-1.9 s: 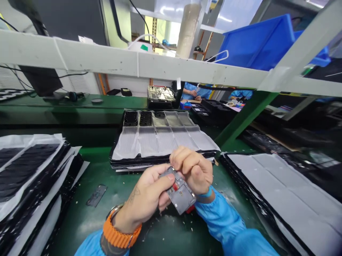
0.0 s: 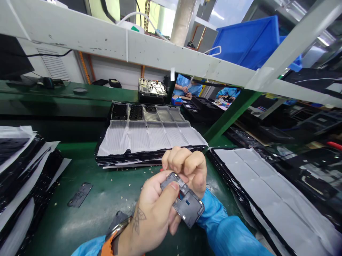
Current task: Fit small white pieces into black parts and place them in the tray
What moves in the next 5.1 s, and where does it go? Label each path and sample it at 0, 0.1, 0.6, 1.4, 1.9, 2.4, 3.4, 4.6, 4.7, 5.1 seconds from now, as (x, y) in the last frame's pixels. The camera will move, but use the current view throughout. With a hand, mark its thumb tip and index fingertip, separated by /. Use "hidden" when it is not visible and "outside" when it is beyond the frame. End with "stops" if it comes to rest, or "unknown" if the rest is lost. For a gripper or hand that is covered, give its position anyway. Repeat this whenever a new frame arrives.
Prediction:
black plastic part: (183, 200) (183, 200) (165, 175) (150, 108) (149, 110) (149, 110) hidden hidden hidden hidden
black plastic part: (80, 194) (80, 194) (80, 194) (80, 194) (80, 194) (81, 194) (140, 173) (144, 168) stops
left hand: (178, 178)/(181, 191) (179, 178)/(182, 189) (168, 173)/(173, 167) (146, 183)/(149, 163) (38, 155)/(55, 157) (85, 189)/(83, 189) (145, 170)/(153, 155) (147, 167)/(154, 151) stops
right hand: (199, 176)/(187, 175) (199, 177)/(187, 175) (172, 175)/(167, 167) (149, 107)/(151, 105) (159, 104)/(155, 104) (187, 176)/(183, 176) (153, 176)/(149, 173) (156, 170)/(154, 169) stops

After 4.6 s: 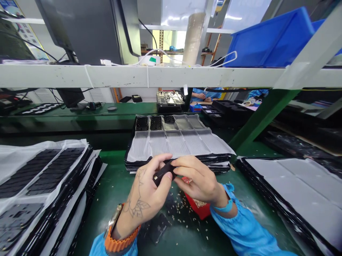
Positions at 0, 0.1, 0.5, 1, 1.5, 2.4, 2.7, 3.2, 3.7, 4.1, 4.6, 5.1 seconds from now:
black plastic part: (165, 173) (164, 173) (164, 173) (169, 169) (165, 174) (166, 175) (164, 167) (170, 170) (173, 172) (175, 172) (174, 166) (177, 159)
left hand: (167, 172)/(173, 158) (167, 173)/(173, 158) (168, 173)/(173, 159) (169, 170)/(172, 156) (169, 182)/(175, 159) (171, 181)/(176, 162) (167, 169)/(170, 158) (175, 171)/(175, 163) (177, 171)/(178, 167) (179, 170)/(180, 165) (168, 163)/(174, 163) (168, 158)/(174, 159)
right hand: (176, 176)/(173, 174) (176, 177)/(172, 174) (176, 177)/(171, 175) (185, 172)/(183, 176) (172, 186)/(164, 186) (174, 182)/(166, 190) (192, 160)/(186, 162) (177, 170)/(176, 168) (177, 165)/(181, 171) (179, 162)/(183, 171) (179, 158)/(179, 163) (180, 157)/(183, 161)

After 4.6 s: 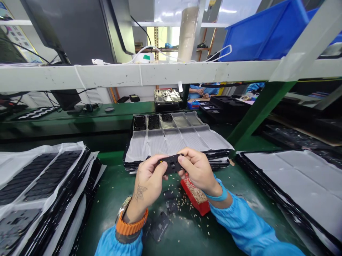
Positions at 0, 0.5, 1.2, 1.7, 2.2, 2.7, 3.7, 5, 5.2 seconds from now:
black plastic part: (172, 164) (174, 158) (171, 166) (170, 167) (176, 162) (205, 201) (208, 206) (167, 122) (166, 118)
left hand: (166, 161)/(171, 161) (165, 157)/(172, 157) (167, 167)/(169, 169) (168, 168)/(166, 174) (170, 157)/(169, 165) (201, 178)/(201, 186) (204, 181)/(202, 189) (119, 154)/(115, 154) (119, 154)/(115, 153)
right hand: (175, 156)/(177, 161) (177, 155)/(181, 159) (176, 165)/(173, 170) (175, 167)/(172, 172) (178, 155)/(178, 151) (219, 167)/(205, 181) (221, 180)/(206, 188) unknown

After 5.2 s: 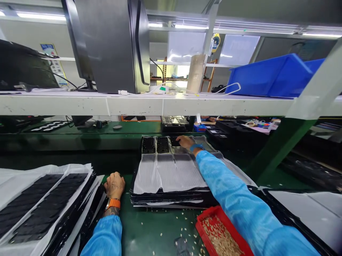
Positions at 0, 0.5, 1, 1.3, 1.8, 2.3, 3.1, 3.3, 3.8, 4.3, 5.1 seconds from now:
black plastic part: hidden (107, 178) (132, 185) (172, 223) (169, 219) (173, 226) (173, 226) (173, 227) (174, 228) (174, 212) (177, 215)
left hand: (123, 177)/(119, 176) (125, 175)/(120, 174) (144, 201)/(139, 195) (178, 223)/(177, 217) (176, 220)/(180, 205) (177, 224)/(182, 211) (181, 229)/(187, 214) (180, 227)/(188, 219) (181, 231)/(189, 228) (178, 214)/(180, 208) (183, 216)/(185, 224)
right hand: (173, 141)/(174, 139) (176, 173)/(168, 173) unknown

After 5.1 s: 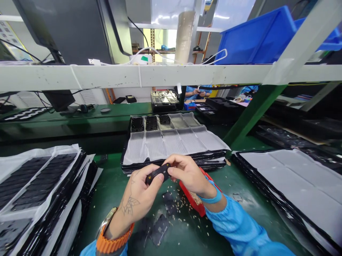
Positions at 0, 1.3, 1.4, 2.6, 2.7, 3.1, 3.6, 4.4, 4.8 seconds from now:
black plastic part: (159, 174) (172, 158) (173, 157) (172, 164) (171, 164) (167, 164) (166, 165) (172, 155) (199, 185)
black plastic part: hidden (98, 160) (99, 159) (109, 191) stops
left hand: (163, 174)/(165, 179) (118, 151)/(113, 151) (118, 152)/(113, 152) (169, 160)/(169, 163) (167, 160)/(168, 162) (161, 163)/(166, 164) (162, 166)/(165, 168) (172, 158)/(171, 162) (192, 177)/(193, 185)
right hand: (165, 170)/(164, 168) (176, 151)/(180, 157) (177, 149)/(181, 155) (172, 161)/(170, 162) (172, 160)/(171, 164) (171, 164)/(167, 167) (171, 165)/(166, 168) (178, 151)/(177, 143) (214, 158)/(196, 171)

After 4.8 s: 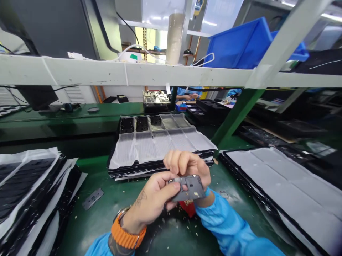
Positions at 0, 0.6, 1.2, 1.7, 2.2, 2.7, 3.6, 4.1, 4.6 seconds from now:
black plastic part: (186, 188) (192, 191) (201, 205) (205, 212) (207, 213) (198, 200) (171, 176) (156, 120) (153, 121)
left hand: (181, 180)/(182, 187) (185, 183)/(183, 190) (193, 189)/(194, 196) (197, 196)/(186, 224) (196, 193)/(187, 220) (191, 186)/(186, 198) (171, 178)/(172, 177) (113, 153)/(111, 154) (110, 152)/(119, 145)
right hand: (201, 160)/(185, 173) (217, 163)/(193, 182) (235, 166)/(197, 184) (218, 174)/(197, 192) (204, 167)/(196, 188) (197, 162)/(190, 179) (178, 182)/(171, 171) (157, 119)/(159, 118) (152, 120)/(153, 118)

